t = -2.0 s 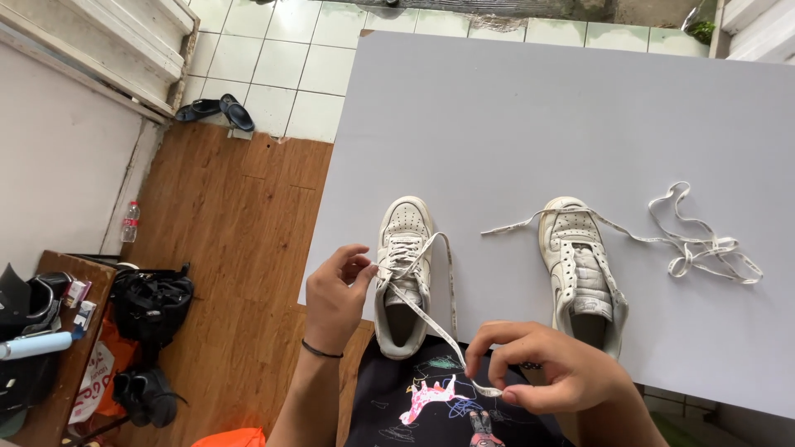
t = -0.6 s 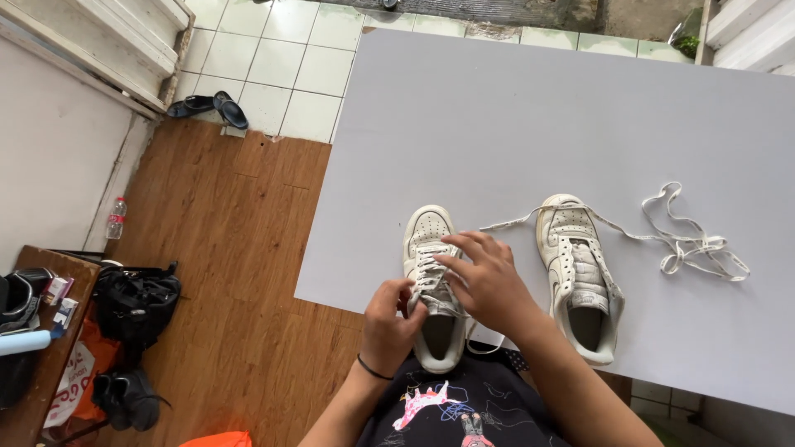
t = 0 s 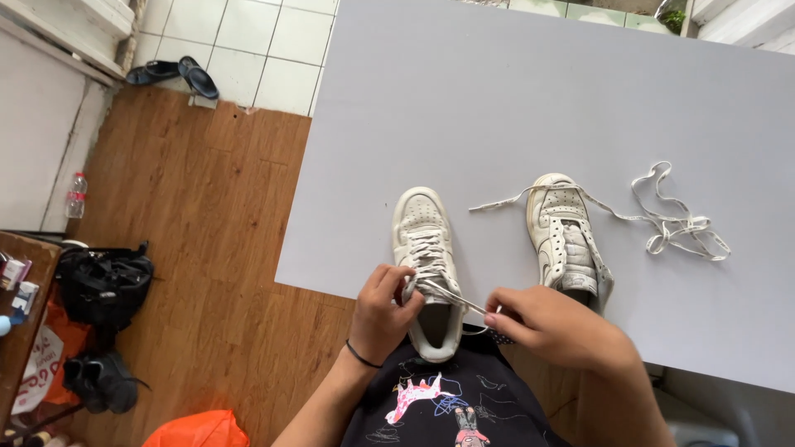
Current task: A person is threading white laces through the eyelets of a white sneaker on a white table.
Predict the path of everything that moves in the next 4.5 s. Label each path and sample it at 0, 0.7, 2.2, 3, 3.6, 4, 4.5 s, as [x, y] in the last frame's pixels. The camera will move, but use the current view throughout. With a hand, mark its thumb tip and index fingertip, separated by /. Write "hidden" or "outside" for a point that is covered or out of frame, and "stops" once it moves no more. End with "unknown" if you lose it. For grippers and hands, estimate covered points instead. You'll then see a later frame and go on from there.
white sneaker: [427, 273] [405, 262] [414, 265] [412, 271] [411, 270] [413, 274] [405, 279]
white shoelace: [445, 291] [484, 319] [432, 259] [413, 266] [367, 298] [361, 323] [375, 299]
left hand: [413, 288]/[414, 275] [387, 279]/[390, 268] [430, 281]/[426, 279] [383, 278]/[379, 280] [191, 365]/[186, 368] outside/[130, 442] [140, 348]/[156, 342]
right hand: [483, 321]/[494, 325] [693, 427]/[712, 438] [435, 269]/[440, 260] [427, 278]/[424, 267] [432, 278]/[440, 274] [429, 287]/[443, 275] [478, 285]/[470, 268]

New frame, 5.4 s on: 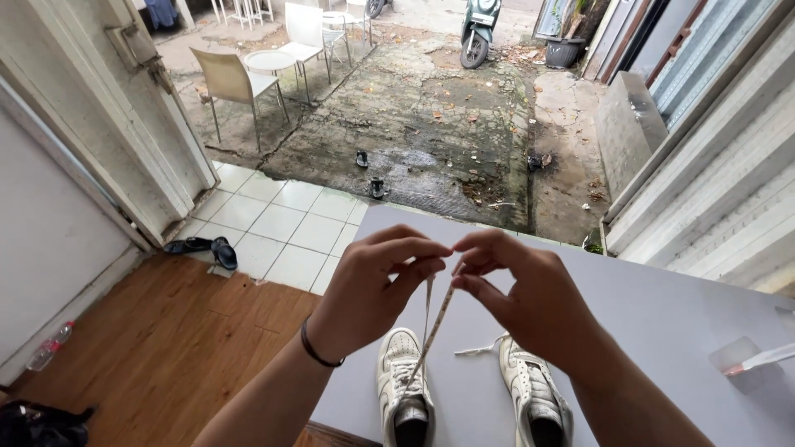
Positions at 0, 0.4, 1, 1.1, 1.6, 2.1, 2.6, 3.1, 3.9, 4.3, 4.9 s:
white sneaker: [405, 391] [405, 391] [405, 391] [406, 402] [403, 395] [404, 394] [407, 381] [409, 370] [407, 391] [412, 389] [397, 379]
white shoelace: [429, 333] [428, 332] [432, 309] [429, 314] [384, 366] [389, 390] [385, 388] [411, 364] [414, 379] [419, 382] [398, 369]
left hand: [438, 262]/[451, 254] [454, 261]/[464, 250] [449, 252]/[456, 251] [445, 246]/[450, 247] [297, 341]/[301, 336] [320, 393]/[327, 391] [314, 374]/[316, 372] [422, 397]/[427, 387] [404, 425]/[397, 389] [416, 396]/[424, 399] [372, 391]/[379, 362]
right hand: [453, 283]/[454, 251] [449, 271]/[481, 243] [412, 368]/[418, 378] [400, 381]/[398, 386] [418, 408]/[399, 402] [426, 390]/[398, 386] [421, 389]/[416, 384] [419, 388]/[421, 387] [424, 409]/[435, 376] [427, 416]/[430, 385] [472, 403]/[478, 381]

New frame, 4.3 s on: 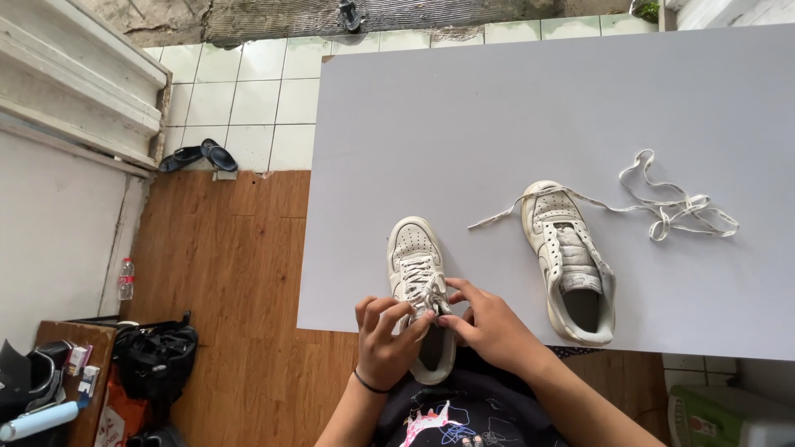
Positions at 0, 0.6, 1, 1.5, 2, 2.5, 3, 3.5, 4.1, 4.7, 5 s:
white sneaker: [420, 296] [408, 277] [374, 173] stops
white sneaker: [568, 262] [568, 262] [568, 262] [541, 274] [520, 288] stops
white shoelace: [425, 291] [405, 268] [369, 158] stops
white shoelace: [668, 207] [668, 207] [668, 207] [668, 207] [660, 213] [668, 235] [409, 285] [474, 305] [453, 289] [455, 324] [400, 345]
left hand: [422, 311]/[431, 315] [382, 299]/[382, 269] [350, 183]/[353, 161] [463, 216]/[467, 191] [489, 225]/[493, 214] [538, 313]/[526, 310] [197, 234]/[193, 231] [436, 302]/[439, 307] [316, 276]/[305, 261] [447, 339]/[452, 329] [356, 377]/[358, 376]
right hand: [441, 320]/[441, 284] [488, 302]/[493, 274] [576, 288]/[607, 259] [571, 306]/[571, 280] [544, 321]/[553, 279] [534, 303]/[539, 258] [549, 322]/[551, 323] [538, 345]/[539, 346] [570, 351]/[546, 358] [484, 366]/[472, 367] [405, 385]/[390, 356]

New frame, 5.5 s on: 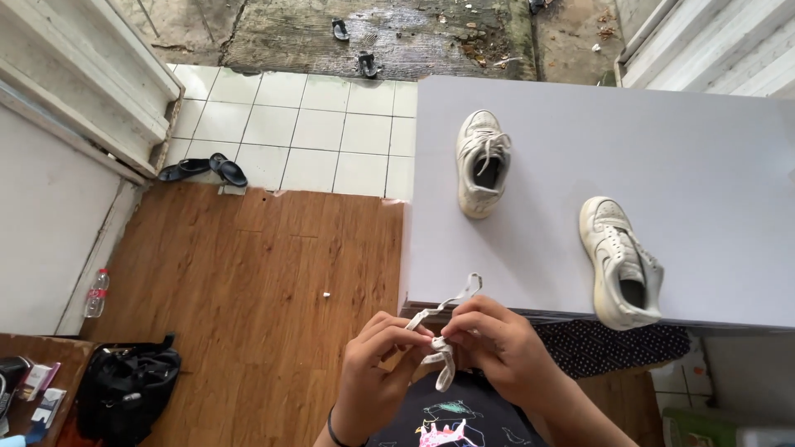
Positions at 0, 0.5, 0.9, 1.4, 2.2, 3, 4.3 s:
white shoelace: [441, 338] [376, 360] [385, 368] [395, 328] [437, 332] [579, 269] [709, 106]
left hand: [432, 345]/[432, 345] [376, 361]/[373, 365] [382, 365]/[379, 371] [335, 343]/[331, 345] [429, 339]/[431, 342] [561, 276]/[564, 274] [720, 43]/[714, 51]
right hand: [457, 335]/[445, 337] [390, 362]/[380, 353] [394, 373]/[397, 373] [514, 291]/[521, 289] [442, 342]/[444, 337] [588, 277]/[587, 266] outside

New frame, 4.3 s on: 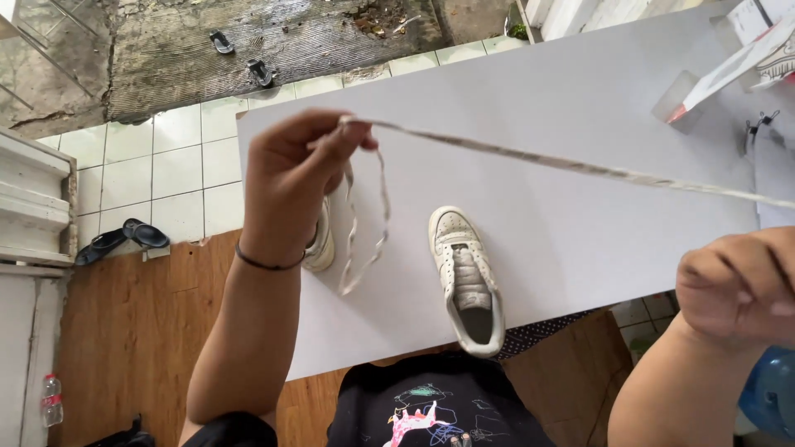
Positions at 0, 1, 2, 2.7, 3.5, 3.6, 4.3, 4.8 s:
white shoelace: [460, 142] [445, 185] stops
left hand: [353, 130]/[364, 131] [465, 248]/[463, 249] [468, 250]/[464, 248] [468, 248]/[465, 247] [467, 278]/[465, 282] [478, 301]/[472, 303] [424, 251]/[427, 220] [437, 252]/[420, 216]
right hand: outside [476, 237]/[478, 231] [469, 239]/[468, 235] [469, 243]/[470, 248] [476, 251]/[466, 241] [473, 253]/[464, 250] [458, 259]/[456, 260] [458, 257]/[458, 257]

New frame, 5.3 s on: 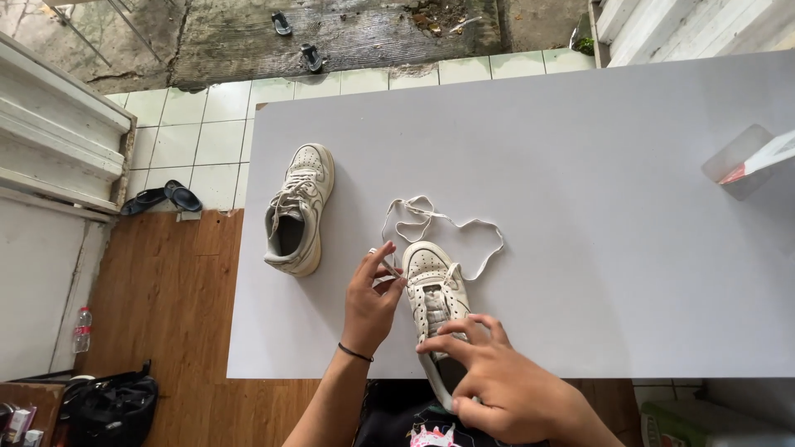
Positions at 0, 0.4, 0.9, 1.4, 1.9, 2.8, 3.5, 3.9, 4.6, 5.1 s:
white shoelace: [431, 217] [435, 218] [428, 216] [428, 215] [430, 216] [427, 220] [428, 217] [422, 218] [421, 220] [414, 223]
left hand: [404, 281]/[390, 242] [414, 283]/[403, 244] [411, 280]/[404, 258] [414, 286]/[401, 265] [429, 297]/[421, 276] [422, 303]/[431, 301] [430, 337]/[447, 347] [433, 348]/[441, 357] [439, 357]/[441, 356] [429, 239]/[426, 235]
right hand: [450, 393]/[466, 410] [427, 304]/[430, 301] [420, 299]/[419, 292] [421, 299]/[423, 296] [425, 300]/[424, 296] [465, 385]/[474, 390] [457, 344]/[450, 335] [457, 343]/[450, 341] [472, 352]/[466, 360] [437, 233]/[434, 231]

